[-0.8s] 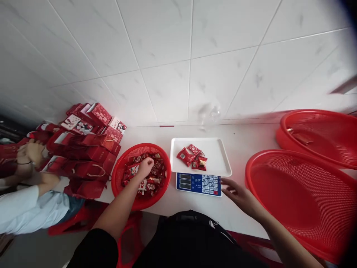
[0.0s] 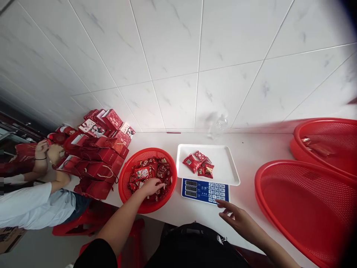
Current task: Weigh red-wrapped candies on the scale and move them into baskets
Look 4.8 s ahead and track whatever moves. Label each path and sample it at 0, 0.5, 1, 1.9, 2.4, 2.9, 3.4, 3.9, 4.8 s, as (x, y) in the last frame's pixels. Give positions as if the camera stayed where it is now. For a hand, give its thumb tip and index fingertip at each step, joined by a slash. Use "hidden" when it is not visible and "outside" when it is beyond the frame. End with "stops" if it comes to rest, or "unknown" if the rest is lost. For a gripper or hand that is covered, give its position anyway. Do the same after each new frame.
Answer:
red plastic colander basket: (326, 145) (326, 145) (326, 145) (326, 145) (326, 145) (326, 145) (349, 229) (304, 195) (304, 195)
red patterned candy packet: (199, 156) (199, 156) (199, 156) (199, 156) (199, 156) (199, 156) (199, 156) (199, 156) (233, 160)
left hand: (162, 184)/(162, 183) (155, 167)/(155, 160) (159, 160)/(159, 160) unknown
right hand: (220, 211)/(214, 202) (220, 211)/(214, 200) (223, 210)/(216, 198) (225, 214)/(217, 198) (225, 216)/(217, 200) (227, 203)/(219, 192) (257, 200)/(263, 189) (202, 172)/(205, 159) (239, 153)/(235, 156)

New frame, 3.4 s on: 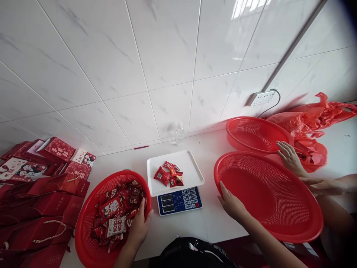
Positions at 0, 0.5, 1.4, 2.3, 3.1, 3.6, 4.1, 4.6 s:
red plastic colander basket: (267, 195) (242, 178) stops
large red candy packet: (162, 176) (162, 176) (162, 176) (163, 176) (196, 207) (236, 182) stops
red patterned candy packet: (168, 166) (168, 166) (195, 164) (233, 168) stops
left hand: (150, 210)/(144, 198) (147, 227)/(144, 211) (146, 221)/(144, 208) (150, 224)/(146, 210) (190, 214)/(189, 205) (140, 219)/(137, 209) (139, 223)/(136, 201) (132, 205)/(133, 203)
right hand: (218, 194)/(219, 182) (172, 185)/(172, 170) (195, 158)/(194, 161) (163, 182)/(159, 175) (202, 209)/(199, 214) (211, 191)/(203, 187) (195, 202)/(190, 194) (174, 209)/(172, 203)

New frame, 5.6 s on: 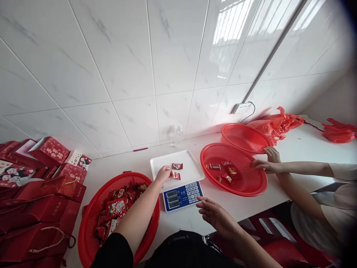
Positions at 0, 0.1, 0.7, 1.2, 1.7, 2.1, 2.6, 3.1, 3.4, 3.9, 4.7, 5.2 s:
orange-red candy: hidden hidden hidden hidden (140, 203) (152, 189) (187, 193) (189, 190) (174, 177) stops
red candy with gold label: hidden hidden hidden hidden hidden hidden hidden hidden (158, 171) (169, 201) (176, 169) (173, 170)
left hand: (172, 169)/(171, 166) (170, 171)/(169, 166) (140, 191)/(142, 185) (150, 214)/(150, 196) (141, 205)/(143, 198) (152, 188)/(149, 187) (173, 171)/(170, 170) unknown
right hand: (201, 200)/(198, 197) (200, 199)/(197, 196) (179, 181)/(173, 175) (181, 193)/(176, 190) (187, 198)/(182, 197) (177, 200)/(174, 196) (188, 191)/(186, 188) (188, 187)/(187, 187) (180, 179)/(182, 171) (172, 200)/(172, 204) (175, 167)/(175, 170) (186, 174)/(184, 173)

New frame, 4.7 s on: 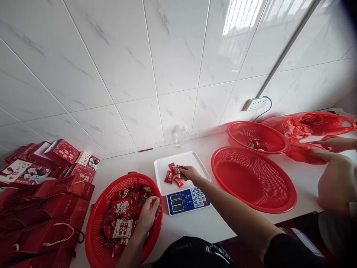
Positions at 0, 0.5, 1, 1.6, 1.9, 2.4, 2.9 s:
dark red and gold candy: hidden hidden hidden (147, 210) (163, 184) (175, 178) (175, 178)
left hand: (160, 198)/(161, 201) (150, 213)/(148, 204) (147, 214)/(147, 203) (149, 211)/(147, 210) (167, 185)/(165, 182) (163, 197)/(159, 183) (155, 242)/(156, 211)
right hand: (178, 169)/(178, 172) (190, 177)/(189, 175) (198, 201)/(197, 200) (195, 204)/(193, 203) (198, 202)/(196, 202) (231, 200)/(230, 189) (210, 187)/(209, 176)

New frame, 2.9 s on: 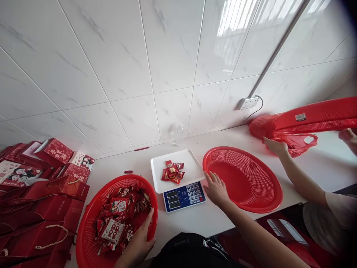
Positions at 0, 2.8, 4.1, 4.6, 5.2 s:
right hand: (205, 184)/(204, 173) (158, 179)/(153, 166) (184, 169)/(187, 160) (162, 177)/(162, 171) (169, 167)/(169, 168)

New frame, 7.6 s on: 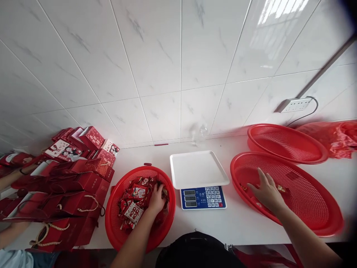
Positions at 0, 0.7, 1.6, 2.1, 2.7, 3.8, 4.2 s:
small red candy: (214, 181) (254, 201) (254, 201) (254, 201) (254, 201) hidden hidden
left hand: (162, 199)/(164, 185) (162, 195)/(161, 185) (160, 203)/(162, 193) (152, 196)/(156, 195) (166, 210)/(164, 199) (195, 177)/(191, 164) (182, 172)/(181, 173)
right hand: (247, 180)/(257, 168) (203, 179)/(206, 160) (203, 207)/(198, 190) (205, 212)/(197, 198) (202, 214)/(194, 200) (208, 174)/(206, 173) (203, 174)/(204, 171)

